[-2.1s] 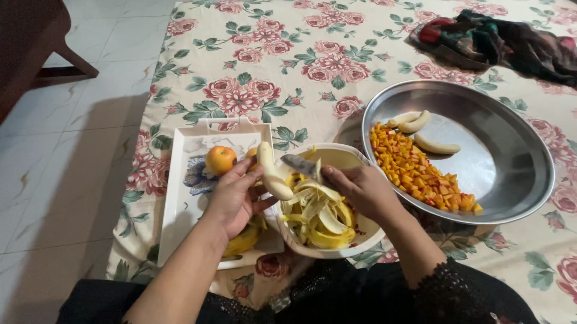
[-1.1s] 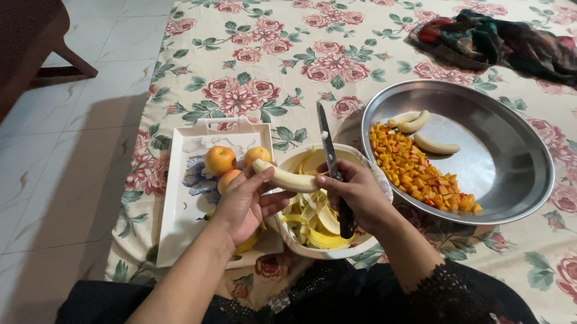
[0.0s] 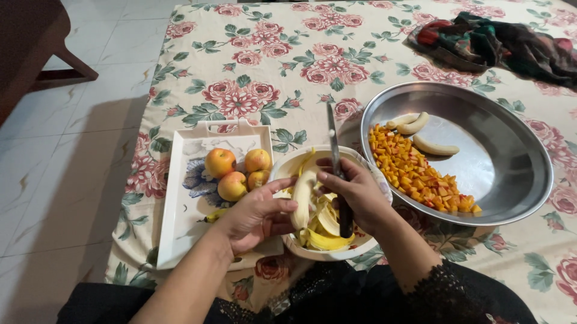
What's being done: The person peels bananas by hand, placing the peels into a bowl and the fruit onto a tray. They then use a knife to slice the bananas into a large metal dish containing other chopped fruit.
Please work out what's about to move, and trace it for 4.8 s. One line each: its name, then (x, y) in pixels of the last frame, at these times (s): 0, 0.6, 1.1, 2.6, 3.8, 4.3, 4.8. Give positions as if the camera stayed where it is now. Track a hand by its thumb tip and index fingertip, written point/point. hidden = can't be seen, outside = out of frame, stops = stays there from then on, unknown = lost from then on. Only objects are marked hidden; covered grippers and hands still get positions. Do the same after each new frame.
black-handled kitchen knife: (338, 169) (302, 182) (327, 167) (430, 146) (293, 196) (290, 190) (260, 197)
small peeled banana: (302, 198) (286, 184) (269, 170) (413, 136) (430, 139) stops
long banana: hidden hidden hidden hidden hidden (211, 234) (205, 215)
bunch of yellow bananas: (220, 219) (220, 219) (220, 219) (220, 219) (239, 231) (233, 221) (223, 207)
left hand: (293, 203)/(301, 181) (277, 187)/(278, 157) (263, 178)/(263, 152) (239, 197)/(231, 170) (246, 227)/(239, 197) (238, 205)/(238, 195) (219, 204)/(224, 190)
right hand: (324, 177)/(321, 166) (290, 208)/(307, 196) (333, 162)/(345, 183) (417, 137)/(413, 141) (296, 199)/(292, 192) (291, 193)/(289, 181) (284, 217)/(263, 191)

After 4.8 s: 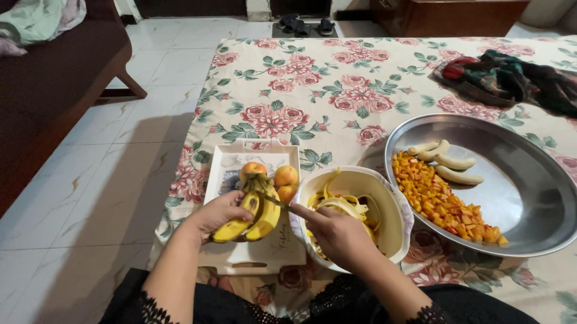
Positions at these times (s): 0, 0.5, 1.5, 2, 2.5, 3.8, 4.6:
black-handled kitchen knife: (290, 209) (278, 213) (277, 216) (286, 216) (282, 219) (281, 223) (350, 187)
long banana: (236, 224) (243, 214) (250, 217) (256, 221) (254, 213) (189, 155) (294, 179)
bunch of yellow bananas: (254, 217) (251, 223) (251, 228) (254, 241) (253, 223) stops
left hand: (250, 215)/(254, 203) (249, 222)/(240, 210) (253, 229)/(249, 212) (263, 227)/(261, 215) (263, 216)/(262, 210) (196, 151)/(173, 138) (279, 178)/(275, 176)
right hand: (311, 230)/(293, 203) (300, 257)/(285, 213) (295, 248)/(284, 218) (290, 246)/(282, 222) (292, 246)/(283, 222) (290, 249)/(283, 226) (339, 207)/(350, 195)

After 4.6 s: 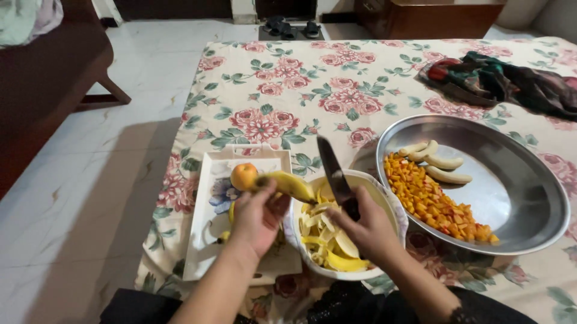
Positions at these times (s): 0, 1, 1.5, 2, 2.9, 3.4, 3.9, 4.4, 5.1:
black-handled kitchen knife: (342, 191) (351, 177) (353, 177) (343, 182) (342, 183) (362, 185) (341, 184) (338, 187) (351, 181)
long banana: (286, 184) (311, 195) (314, 215) (313, 224) (292, 198) (284, 192) (308, 219) (307, 222) (292, 200)
left hand: (270, 182)/(266, 180) (283, 190)/(290, 190) (311, 218)/(316, 202) (309, 208)/(322, 213) (290, 192)/(293, 191) (278, 183)/(279, 178) (301, 203)/(316, 204) (302, 207)/(316, 202) (287, 194)/(293, 184)
right hand: (331, 211)/(343, 199) (345, 190)/(347, 195) (347, 191)/(357, 194) (337, 197)/(343, 201) (338, 193)/(342, 203) (357, 197)/(373, 206) (332, 206)/(345, 202) (333, 204)/(341, 209) (341, 195)/(353, 201)

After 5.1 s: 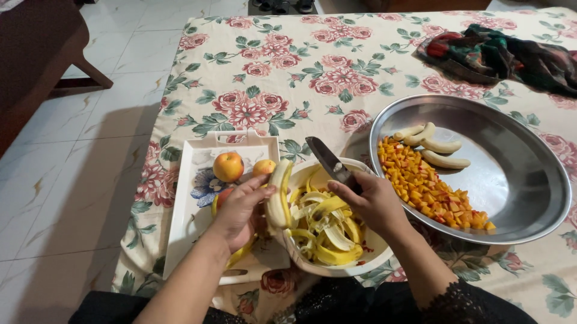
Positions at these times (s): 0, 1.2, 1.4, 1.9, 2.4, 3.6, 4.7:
black-handled kitchen knife: (341, 173) (348, 172) (347, 177) (326, 183) (323, 188) (330, 182) (349, 174)
long banana: (279, 194) (255, 179) (265, 184) (285, 220) (282, 222) (287, 217) (274, 201)
left hand: (272, 189)/(280, 177) (250, 176)/(247, 162) (256, 179)/(260, 164) (288, 203)/(300, 204) (290, 204)/(300, 203) (288, 196)/(300, 199) (269, 187)/(277, 182)
right hand: (330, 188)/(343, 194) (339, 183)/(352, 191) (340, 190)/(363, 197) (317, 209)/(331, 198) (319, 202)/(331, 207) (320, 206)/(340, 199) (342, 187)/(365, 200)

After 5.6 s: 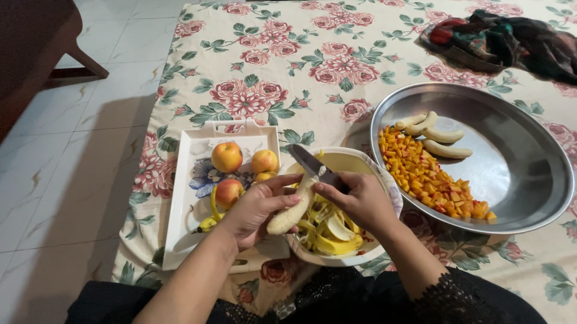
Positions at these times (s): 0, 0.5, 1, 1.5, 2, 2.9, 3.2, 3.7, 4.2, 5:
black-handled kitchen knife: (325, 175) (330, 165) (322, 185) (356, 163) (311, 180) (325, 167) (345, 166) (357, 164) (373, 173) (339, 185)
long banana: (296, 205) (292, 197) (296, 199) (288, 193) (294, 199) (283, 185) (278, 180) (279, 182) (283, 185) (305, 192)
left hand: (295, 196)/(305, 178) (290, 192)/(298, 173) (292, 193)/(298, 171) (280, 181)/(283, 168) (287, 183)/(288, 168) (275, 182)/(273, 159) (269, 175)/(265, 154) (270, 177)/(265, 155) (276, 181)/(270, 158) (294, 185)/(285, 174)
right hand: (317, 189)/(332, 194) (329, 179)/(332, 192) (310, 202)/(308, 199) (344, 184)/(345, 174) (305, 201)/(309, 197) (329, 180)/(330, 190) (356, 162)/(363, 186) (340, 182)/(370, 185) (385, 186)/(382, 176) (333, 192)/(329, 197)

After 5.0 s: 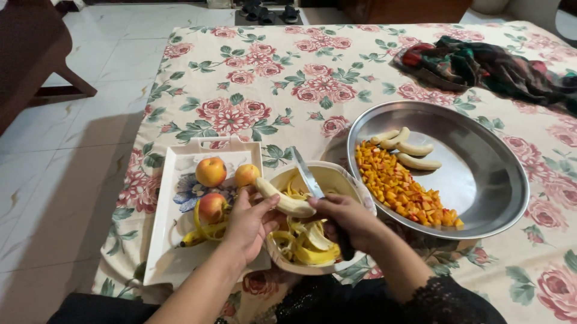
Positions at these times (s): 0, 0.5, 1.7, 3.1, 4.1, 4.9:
black-handled kitchen knife: (318, 196) (398, 174) (306, 197) (288, 197) (267, 217) (255, 229)
long banana: (283, 202) (372, 160) (426, 187) stops
bunch of yellow bananas: (206, 234) (206, 234) (218, 242) (224, 204) (222, 199) (218, 197)
left hand: (275, 197)/(267, 187) (254, 184)/(259, 184) (210, 247)/(202, 239) (235, 190)/(237, 192) (236, 202)/(225, 188) (234, 200)/(221, 183)
right hand: (312, 203)/(309, 208) (385, 166)/(382, 172) (305, 204)/(299, 202) (293, 206)/(288, 192) (274, 226)/(264, 204) (260, 235)/(251, 211)

